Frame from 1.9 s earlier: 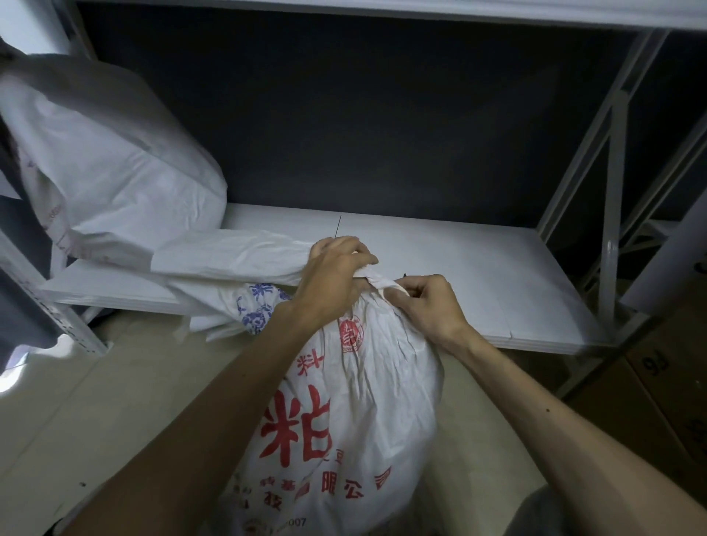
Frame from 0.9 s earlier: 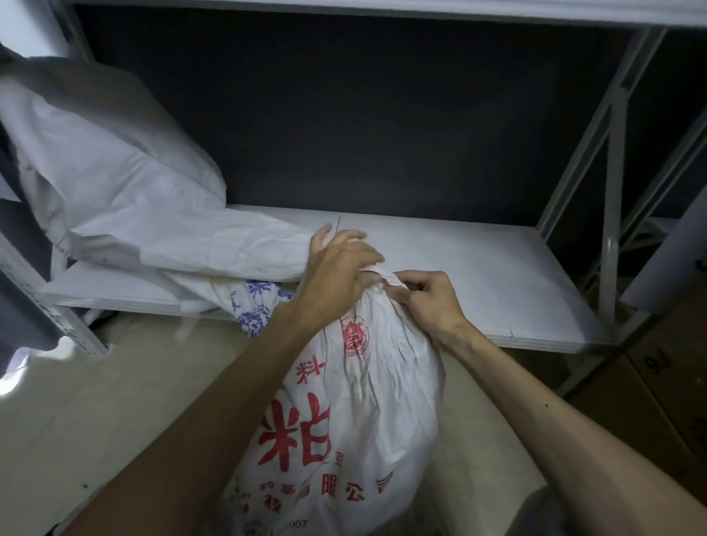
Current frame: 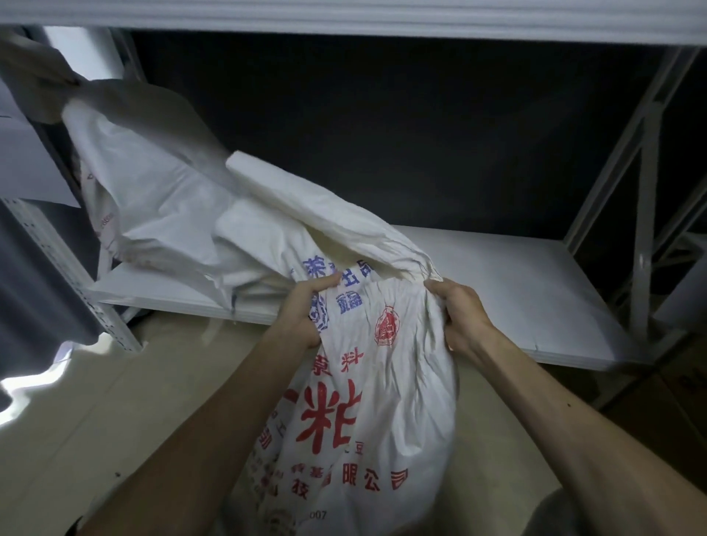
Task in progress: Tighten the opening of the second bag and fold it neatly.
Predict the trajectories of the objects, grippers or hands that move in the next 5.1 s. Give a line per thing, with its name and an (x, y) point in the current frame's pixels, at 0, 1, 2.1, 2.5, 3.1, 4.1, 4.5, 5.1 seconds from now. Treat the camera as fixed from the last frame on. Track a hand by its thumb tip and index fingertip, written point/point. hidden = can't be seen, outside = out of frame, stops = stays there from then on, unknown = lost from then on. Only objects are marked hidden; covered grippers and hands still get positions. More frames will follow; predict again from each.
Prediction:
white woven sack with red and blue print: (359, 370) (369, 362) (375, 369) (382, 369) (374, 371) (381, 366) stops
left hand: (350, 284)/(354, 281) (383, 277)/(390, 281) (412, 275)/(399, 277) (406, 271)/(388, 273) (397, 285)/(405, 290) (408, 273)/(398, 272) (412, 273)/(398, 273) (411, 277)/(396, 278)
right hand: (421, 289)/(414, 286) (410, 293)/(401, 284) (419, 310)/(420, 291) (417, 279)/(414, 291) (415, 283)/(418, 285) (425, 281)/(423, 277) (412, 281)/(415, 286) (411, 284)/(423, 301)

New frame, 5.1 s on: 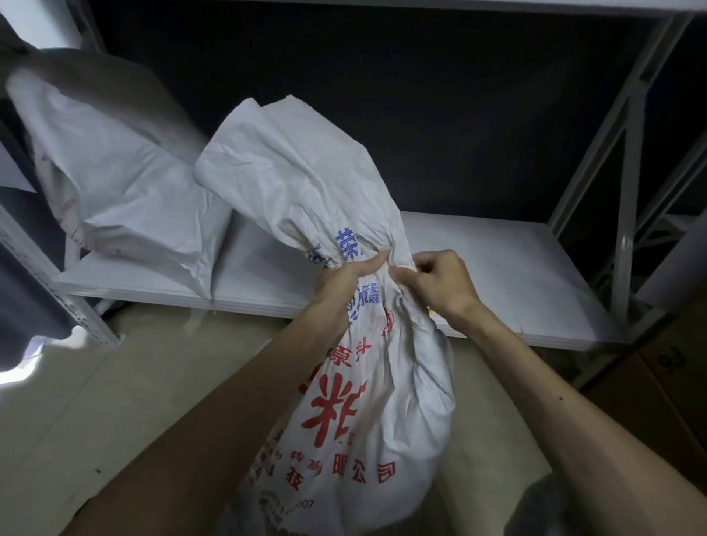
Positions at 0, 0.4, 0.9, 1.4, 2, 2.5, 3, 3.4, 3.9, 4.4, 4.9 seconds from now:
white woven sack with red and blue print: (365, 356) (368, 357) (367, 355) (361, 355) (362, 357) (358, 357) (362, 359) (364, 361) (365, 365) (358, 363) (354, 366)
left hand: (395, 261)/(380, 262) (399, 261)/(382, 262) (399, 262)/(390, 260) (386, 262)/(378, 265) (380, 256)/(370, 257) (386, 261)/(381, 260) (381, 265)/(377, 266) (393, 267)/(376, 264) (392, 268)/(380, 267) (381, 264)/(368, 260) (376, 271)/(362, 270)
right hand: (395, 268)/(408, 286) (404, 278)/(411, 283) (398, 270)/(405, 272) (387, 268)/(416, 283) (383, 268)/(400, 287) (386, 268)/(395, 283) (402, 261)/(420, 283) (402, 302)/(409, 300) (391, 273)/(395, 283) (375, 269)/(403, 295) (383, 277)/(392, 305)

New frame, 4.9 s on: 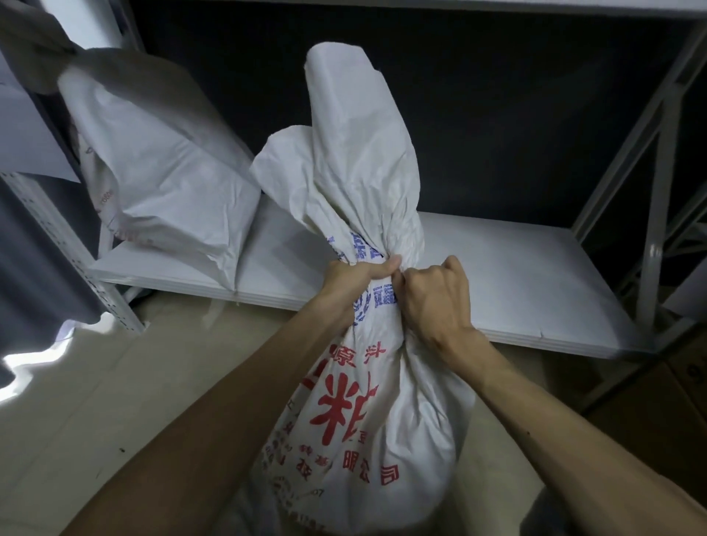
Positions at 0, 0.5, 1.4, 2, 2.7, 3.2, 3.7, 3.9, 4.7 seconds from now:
white woven sack with red and blue print: (378, 359) (390, 357) (407, 358) (409, 358) (403, 362) stops
left hand: (403, 267)/(388, 266) (412, 262)/(398, 256) (433, 253)/(420, 258) (427, 262)/(420, 256) (433, 264)/(413, 261) (429, 261)/(420, 265) (416, 254)/(413, 263) (423, 248)/(402, 262) (416, 266)/(419, 266)
right hand: (409, 274)/(418, 301) (415, 268)/(414, 289) (432, 282)/(446, 301) (432, 275)/(426, 299) (424, 287)/(434, 301) (420, 274)/(417, 294) (417, 262)/(436, 295) (416, 285)/(427, 301) (416, 270)/(427, 267)

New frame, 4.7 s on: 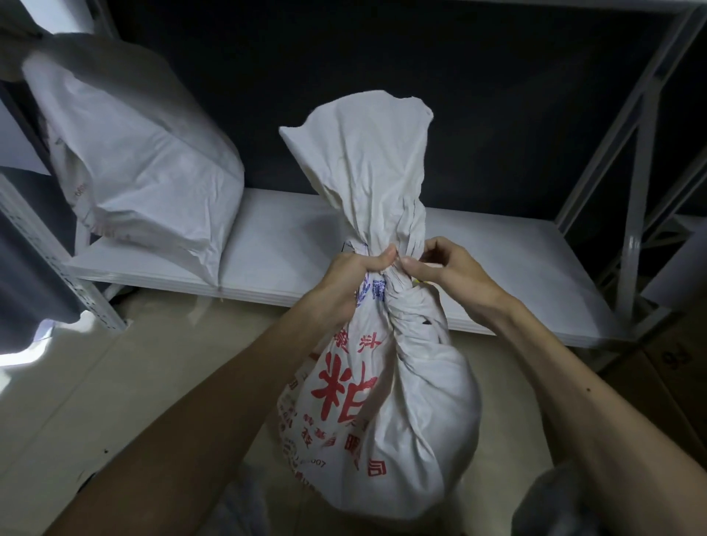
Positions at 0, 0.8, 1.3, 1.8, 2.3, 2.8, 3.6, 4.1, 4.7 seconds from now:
white woven sack with red and blue print: (387, 359) (384, 360) (388, 362) (345, 385) (327, 399) (336, 419) (340, 408) (353, 431) (343, 411)
left hand: (399, 258)/(402, 259) (399, 294)/(418, 271) (418, 290)/(417, 265) (350, 324)/(360, 313) (348, 337)/(372, 330) (358, 340)/(346, 321) (367, 347)/(372, 339) (386, 336)/(379, 320) (358, 340)/(361, 333)
right hand: (398, 262)/(409, 260) (393, 266)/(395, 256) (379, 262)/(411, 258) (384, 288)/(368, 240) (363, 310)/(357, 258) (392, 305)/(376, 297) (377, 326)/(379, 281) (419, 341)/(399, 329) (387, 327)/(383, 283)

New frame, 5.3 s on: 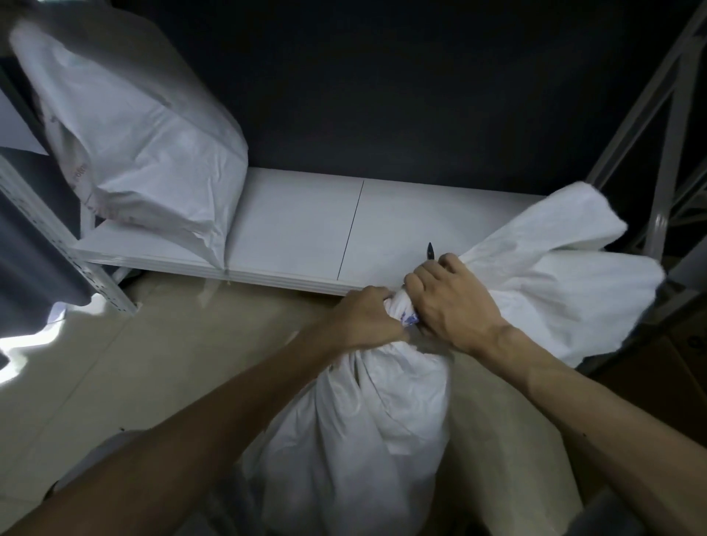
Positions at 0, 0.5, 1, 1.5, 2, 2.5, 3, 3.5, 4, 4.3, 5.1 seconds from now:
white woven sack with red and blue print: (370, 409) (363, 417) (364, 406) (376, 410) (376, 426) (384, 426) (388, 422) (396, 432) (380, 439) (373, 423) (390, 435)
left hand: (413, 334)/(402, 318) (381, 330)/(382, 305) (401, 332)/(396, 327) (403, 337)/(404, 326) (390, 322)/(387, 298) (416, 340)/(411, 332) (405, 345)/(405, 333) (419, 326)/(407, 298) (415, 338)/(409, 335) (405, 335)/(383, 331) (411, 347)/(402, 342)
right hand: (417, 304)/(427, 296) (421, 328)/(423, 324) (434, 299)/(430, 273) (411, 302)/(420, 291) (403, 320)/(417, 320) (439, 342)/(414, 309) (420, 305)/(426, 288) (430, 331)/(432, 333) (411, 342)/(405, 293) (416, 313)/(413, 279) (419, 289)/(429, 297)

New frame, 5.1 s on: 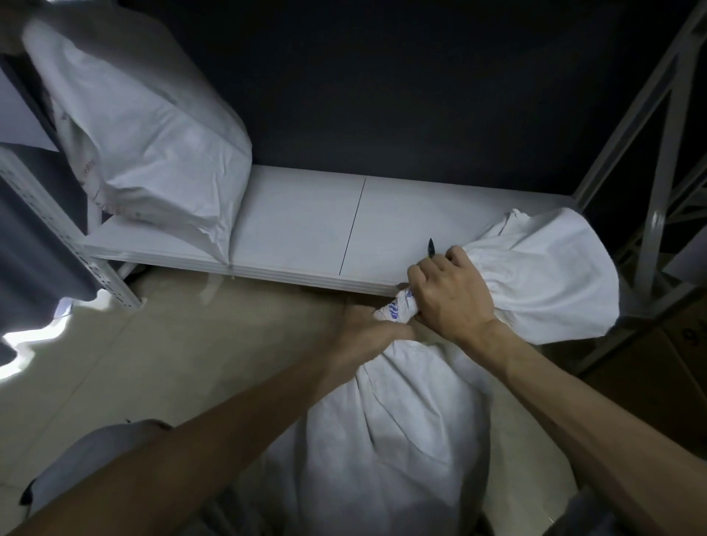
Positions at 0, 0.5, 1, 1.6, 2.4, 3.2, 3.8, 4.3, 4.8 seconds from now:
white woven sack with red and blue print: (392, 420) (374, 419) (365, 427) (374, 430) (391, 427) (379, 436) (366, 436) (369, 444) (379, 431)
left hand: (413, 336)/(404, 331) (380, 345)/(377, 324) (381, 346)/(383, 317) (415, 337)/(414, 326) (417, 346)/(411, 331) (396, 329)/(386, 326) (369, 350)/(386, 326) (414, 342)/(404, 328) (426, 337)/(427, 313)
right hand: (421, 280)/(430, 288) (431, 327)/(435, 325) (428, 349)/(428, 341) (427, 353)/(432, 341) (422, 295)/(425, 289) (428, 320)/(435, 312) (434, 360)/(431, 354) (429, 353)/(431, 351) (448, 351)/(445, 342)

